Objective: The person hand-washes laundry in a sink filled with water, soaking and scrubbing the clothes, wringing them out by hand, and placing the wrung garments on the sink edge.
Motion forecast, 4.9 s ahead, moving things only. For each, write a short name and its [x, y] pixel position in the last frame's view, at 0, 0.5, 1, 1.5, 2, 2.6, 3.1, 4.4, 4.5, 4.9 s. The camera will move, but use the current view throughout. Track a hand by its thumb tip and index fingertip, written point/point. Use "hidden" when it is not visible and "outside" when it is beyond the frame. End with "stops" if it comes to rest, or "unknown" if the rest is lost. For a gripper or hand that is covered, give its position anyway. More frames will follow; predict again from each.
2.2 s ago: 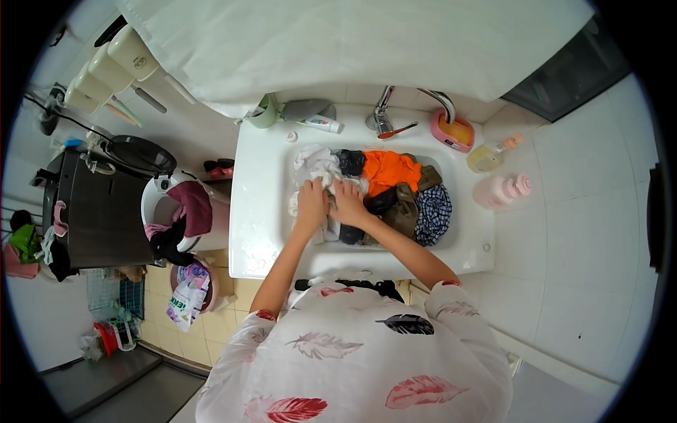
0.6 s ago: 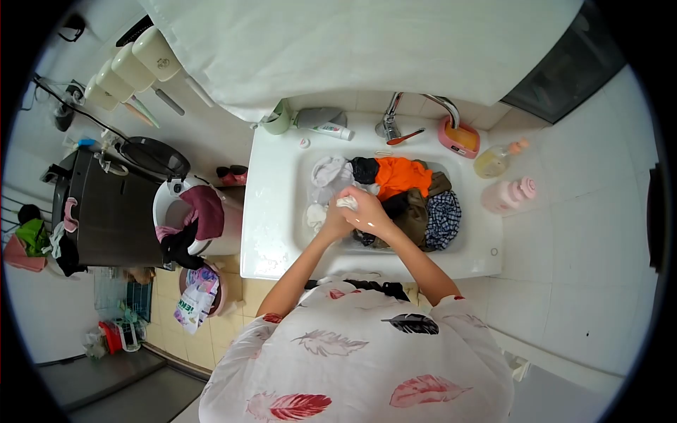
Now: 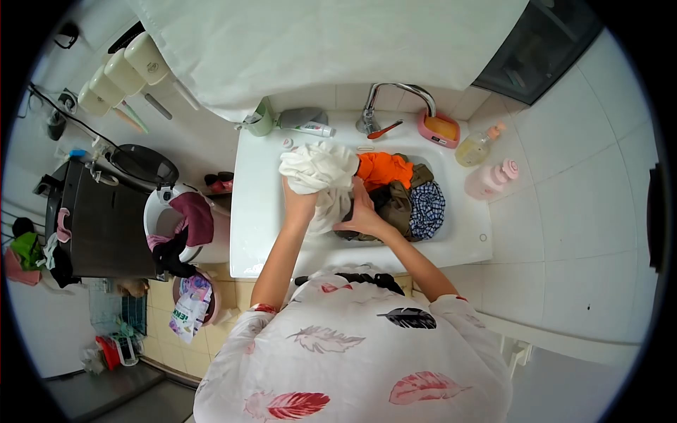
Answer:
cream-white garment with brown trim: [323, 180] [288, 171] [331, 173] [315, 172] [315, 191] [307, 189] [313, 194] [313, 180] [315, 177] [319, 181]
left hand: [324, 170]/[305, 150] [230, 152]/[237, 141] [295, 177]/[329, 197] [310, 176]/[352, 196] [285, 179]/[297, 167] [301, 179]/[307, 168] [312, 189]/[327, 186] [321, 171]/[329, 166] [320, 176]/[329, 171] [317, 185]/[331, 181]
right hand: [335, 227]/[350, 180] [350, 180]/[358, 159] [345, 151]/[337, 127] [334, 169]/[321, 148] [336, 195]/[337, 182] [332, 203]/[339, 175] [338, 233]/[334, 231] [333, 220]/[329, 202] [337, 223]/[329, 206] [340, 236]/[322, 229]

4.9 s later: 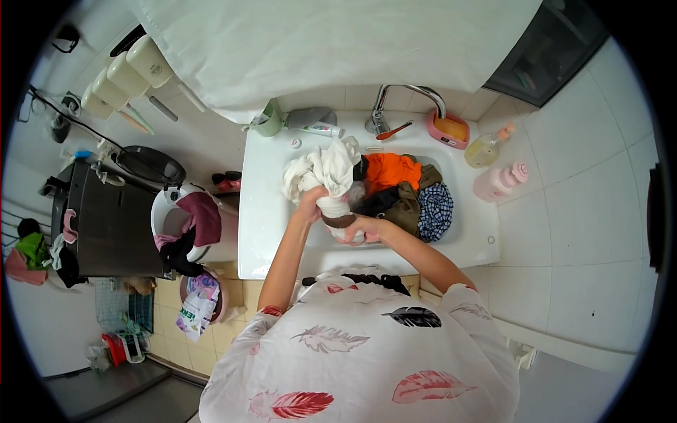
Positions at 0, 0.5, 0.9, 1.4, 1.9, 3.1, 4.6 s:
cream-white garment with brown trim: [328, 184] [322, 180] [336, 194] [337, 203] [342, 197] [322, 189] [338, 197]
left hand: [325, 188]/[340, 183] [325, 174]/[336, 177] [315, 186]/[349, 178] [332, 197]/[351, 195] [354, 193]/[358, 197] [306, 172]/[330, 167] [341, 183]/[345, 186]
right hand: [349, 239]/[330, 231] [345, 199]/[331, 209] [363, 168]/[339, 163] [345, 168]/[337, 163] [351, 156]/[340, 160] [366, 163]/[350, 162] [353, 153]/[358, 145]

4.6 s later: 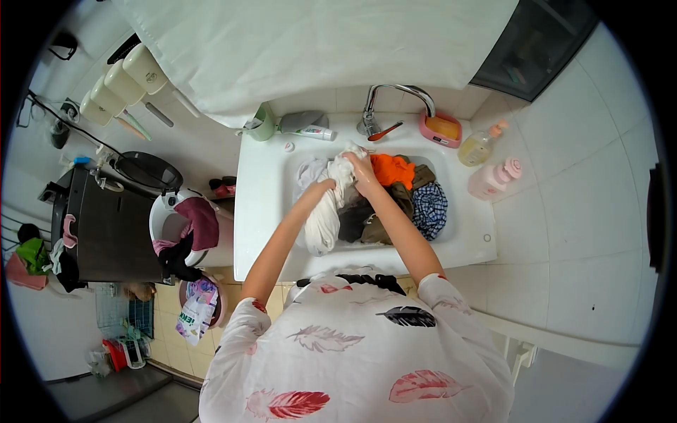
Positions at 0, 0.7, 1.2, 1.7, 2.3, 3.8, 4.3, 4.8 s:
cream-white garment with brown trim: [331, 198] [342, 200] [337, 197] [347, 175] [335, 180] [341, 171] [326, 174] [338, 195]
left hand: [333, 184]/[338, 188] [352, 188]/[334, 178] [337, 185]/[338, 173] [355, 201]/[338, 174] [331, 179]/[304, 147] [306, 131]/[317, 119] [308, 167]/[336, 162] [331, 196]/[331, 166]
right hand: [344, 154]/[350, 147] [349, 159]/[355, 158] [368, 159]/[354, 157] [358, 161]/[348, 164] [335, 196]/[338, 175] [337, 162]/[357, 137] [325, 188]/[348, 154] [342, 176]/[342, 170]

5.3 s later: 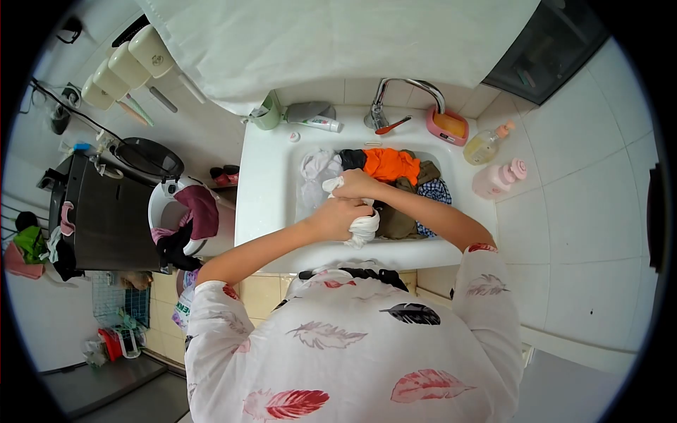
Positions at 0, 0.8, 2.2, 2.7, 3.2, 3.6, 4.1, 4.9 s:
cream-white garment with brown trim: [357, 214] [346, 215] [253, 232] stops
thin pale lilac-white garment: [318, 169] [318, 169] [321, 172] [341, 202] [345, 179] [351, 172] [349, 203] [327, 190]
left hand: [351, 228]/[372, 211] [342, 208]/[336, 191] [279, 223]/[280, 210] [332, 223]/[320, 207] [307, 201]/[300, 195] [283, 206]/[279, 200] [332, 225]/[321, 200] [285, 181]/[287, 174]
right hand: [334, 195]/[343, 188] [342, 196]/[347, 187] [327, 186]/[327, 177] [349, 222]/[352, 213] [384, 135]/[383, 131] [410, 110]/[406, 106] [353, 217]/[343, 211] [380, 158]/[381, 155]

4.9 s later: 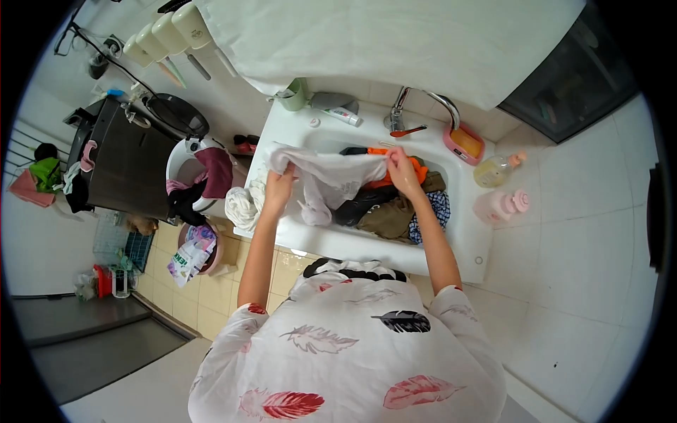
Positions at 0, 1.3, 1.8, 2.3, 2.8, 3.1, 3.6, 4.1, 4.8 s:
thin pale lilac-white garment: [330, 178] [342, 188] [344, 188] [338, 182] [341, 183] [345, 184] [346, 183] [328, 175] [339, 132]
left hand: [292, 162]/[295, 156] [339, 201]/[333, 180] [340, 186]/[337, 172] [321, 202]/[321, 187] [338, 196]/[337, 181] [339, 188]/[338, 178] [326, 202]/[324, 180] [335, 176]/[332, 162] [311, 110]/[307, 95]
right hand: [387, 159]/[389, 156] [350, 194]/[348, 177] [349, 185]/[352, 180] [365, 191]/[358, 178] [353, 193]/[357, 176] [355, 186]/[357, 175] [362, 198]/[371, 192] [322, 177]/[327, 157] [339, 174]/[354, 149]

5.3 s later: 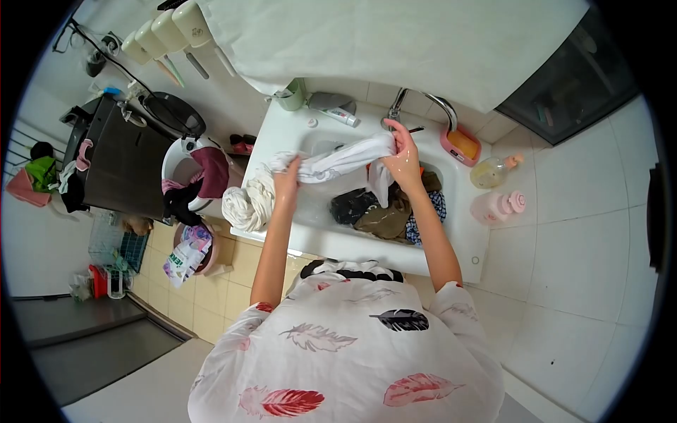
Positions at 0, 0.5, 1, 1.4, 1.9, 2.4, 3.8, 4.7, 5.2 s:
thin pale lilac-white garment: [341, 161] [351, 171] [345, 168] [329, 166] [323, 168] [347, 171] [356, 198] [352, 183] [355, 196]
left hand: [299, 159]/[297, 155] [334, 170]/[364, 196] [330, 155]/[350, 147] [335, 147]/[345, 146] [348, 156]/[358, 155] [355, 176]/[361, 177] [370, 210]/[364, 205] [338, 188]/[368, 185] [359, 203]/[365, 207]
right hand: [376, 152]/[384, 123] [361, 158]/[355, 136] [354, 173]/[364, 162] [356, 195]/[368, 166] [343, 181]/[356, 165] [351, 214]/[341, 201] [363, 168]/[366, 161] [396, 171]/[364, 160] [357, 166]/[356, 161]

